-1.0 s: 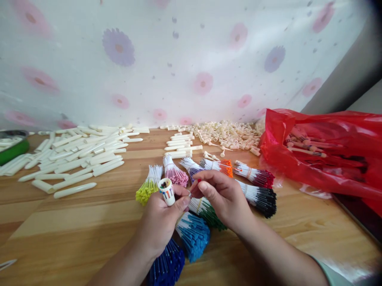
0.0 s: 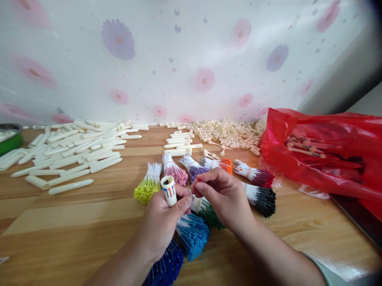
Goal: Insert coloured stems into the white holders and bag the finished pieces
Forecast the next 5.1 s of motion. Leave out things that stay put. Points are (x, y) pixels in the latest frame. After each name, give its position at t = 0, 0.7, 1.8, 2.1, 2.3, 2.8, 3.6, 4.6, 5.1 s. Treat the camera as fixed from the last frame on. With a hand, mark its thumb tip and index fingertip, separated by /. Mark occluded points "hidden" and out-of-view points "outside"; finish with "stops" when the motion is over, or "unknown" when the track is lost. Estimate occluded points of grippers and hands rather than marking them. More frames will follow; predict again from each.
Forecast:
white slotted pen holder filled with coloured stems: (169, 192) (167, 191) (175, 205) (179, 208) (182, 202) (182, 193) (187, 196) (184, 187) (186, 190)
red-tipped stem: (193, 191) (193, 185) (194, 206) (195, 219) (193, 209) (192, 194) hidden hidden hidden
left hand: (191, 196)/(189, 204) (190, 195)/(191, 197) (189, 194)/(189, 195) (188, 196)/(190, 194) (188, 202)/(191, 188) (183, 195)/(186, 180) (187, 195)/(189, 184) (180, 188)/(182, 178) (182, 190)/(185, 178)

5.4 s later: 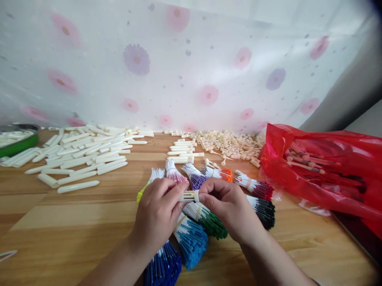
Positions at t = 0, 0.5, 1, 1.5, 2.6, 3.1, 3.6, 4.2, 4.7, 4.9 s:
white slotted pen holder filled with coloured stems: (189, 196) (187, 194) (184, 195) (186, 213) (190, 220) (193, 225) (193, 226) (193, 228) stops
metal tweezers: (299, 271) (299, 271) (299, 271) (299, 271) (248, 280) outside outside outside outside outside
left hand: (183, 195)/(188, 183) (180, 193)/(186, 183) (192, 200)/(192, 192) (191, 233)/(206, 208) (196, 240)/(209, 225) (203, 244)/(209, 235) (203, 244)/(207, 235) (204, 239)/(212, 227) (208, 249)/(215, 228) (208, 251)/(215, 232)
right hand: (199, 196)/(202, 200) (199, 192)/(198, 201) (202, 196)/(193, 196) (302, 242)/(294, 225) (239, 285)/outside (230, 282)/(225, 285) (227, 269)/(222, 269) (228, 269)/(227, 270) (227, 273)/(232, 276) (227, 273)/(227, 275)

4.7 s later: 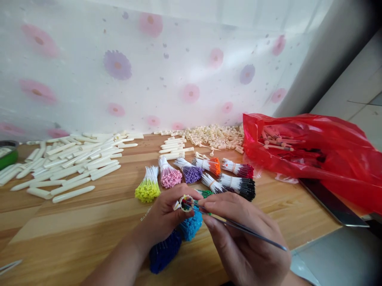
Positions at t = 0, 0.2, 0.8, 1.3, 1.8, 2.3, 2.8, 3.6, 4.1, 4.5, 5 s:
white slotted pen holder filled with coloured stems: (186, 203) (186, 204) (186, 201) (189, 205) (188, 203) (189, 203) (188, 206) (180, 190) (172, 187) (179, 198) (180, 199)
metal tweezers: (239, 226) (238, 227) (239, 229) (239, 230) (246, 231) (239, 230) (242, 229) (246, 215) (246, 215) hidden hidden
cream plastic plunger cap: hidden hidden hidden hidden hidden hidden hidden hidden hidden (194, 190) (189, 197)
left hand: (196, 212)/(203, 201) (197, 213)/(204, 204) (194, 211)/(203, 208) (194, 216)/(201, 215) (195, 214)/(202, 211) (196, 215)/(200, 215) (200, 218)/(203, 214) (190, 193)/(187, 197) (181, 189)/(179, 195) (191, 199)/(184, 205) (193, 200)/(182, 206)
right hand: (207, 219)/(205, 211) (207, 219)/(203, 213) (210, 220)/(207, 211) (207, 216)/(202, 212) (214, 217)/(208, 212) (208, 220)/(204, 212) (214, 221)/(208, 216) (234, 168)/(232, 172) (205, 147)/(205, 146) (202, 209)/(200, 185) (188, 212)/(185, 193)

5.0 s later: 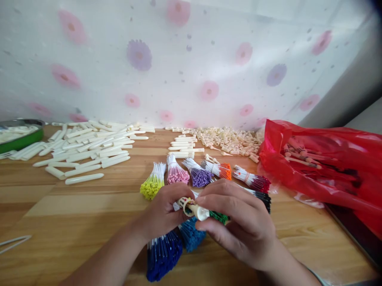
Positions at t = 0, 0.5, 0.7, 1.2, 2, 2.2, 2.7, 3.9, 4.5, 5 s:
white slotted pen holder filled with coloured stems: (187, 206) (187, 205) (188, 205) (190, 200) (196, 201) (198, 199) (196, 196) (193, 204) (189, 208) (191, 213)
cream plastic plunger cap: (200, 211) (200, 211) (198, 211) (198, 196) (203, 192) (207, 189) (204, 189) (201, 182) (197, 180) (205, 189)
left hand: (201, 211)/(187, 214) (200, 211)/(187, 215) (200, 209)/(190, 212) (201, 204)/(203, 197) (206, 208)/(206, 199) (204, 207)/(199, 202) (201, 200)/(195, 208) (202, 199)/(202, 208) (194, 189)/(194, 205) (198, 197)/(204, 203)
right hand: (198, 229)/(197, 206) (199, 229)/(198, 207) (198, 230)/(196, 210) (204, 200)/(198, 194) (207, 186)/(200, 189) (212, 184)/(204, 181) (206, 184)/(212, 189) (195, 196)/(196, 178) (206, 185)/(198, 172) (208, 186)/(199, 178)

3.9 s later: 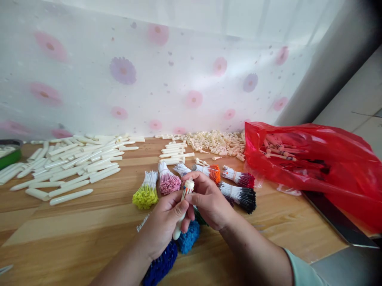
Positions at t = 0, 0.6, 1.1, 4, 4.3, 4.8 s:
white slotted pen holder filled with coloured stems: (183, 207) (180, 211) (182, 215) hidden hidden hidden
white slotted pen holder: hidden hidden hidden hidden (151, 169) (139, 180)
left hand: (191, 200)/(192, 210) (183, 192)/(184, 207) (188, 199)/(195, 204) (124, 191)/(127, 177) (139, 181)/(144, 167) (144, 187)/(142, 190)
right hand: (184, 199)/(185, 182) (193, 188)/(186, 176) (195, 188)/(187, 182) (185, 159)/(185, 155) (158, 171)/(160, 169) (147, 191)/(155, 189)

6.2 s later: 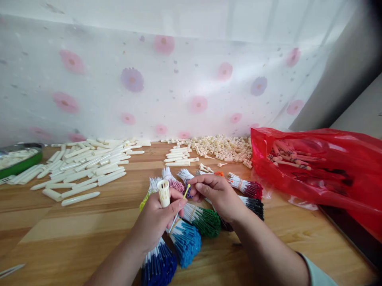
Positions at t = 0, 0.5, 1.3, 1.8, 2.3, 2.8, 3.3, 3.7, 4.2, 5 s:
white slotted pen holder: (164, 195) (168, 198) (172, 211) (176, 218) (181, 205) (186, 201) (184, 196) (183, 195) (139, 169) (167, 184)
yellow-tipped stem: (180, 207) (185, 208) (188, 216) (193, 225) (189, 203) hidden hidden hidden hidden hidden
left hand: (186, 199)/(184, 209) (188, 201)/(185, 213) (185, 205)/(184, 207) (189, 208)/(187, 214) (187, 211)/(187, 201) (187, 207)/(181, 201) (183, 200)/(179, 193) (183, 198)/(178, 192) (146, 172)/(145, 178) (164, 188)/(166, 186)
right hand: (196, 185)/(189, 184) (190, 196)/(191, 196) unknown

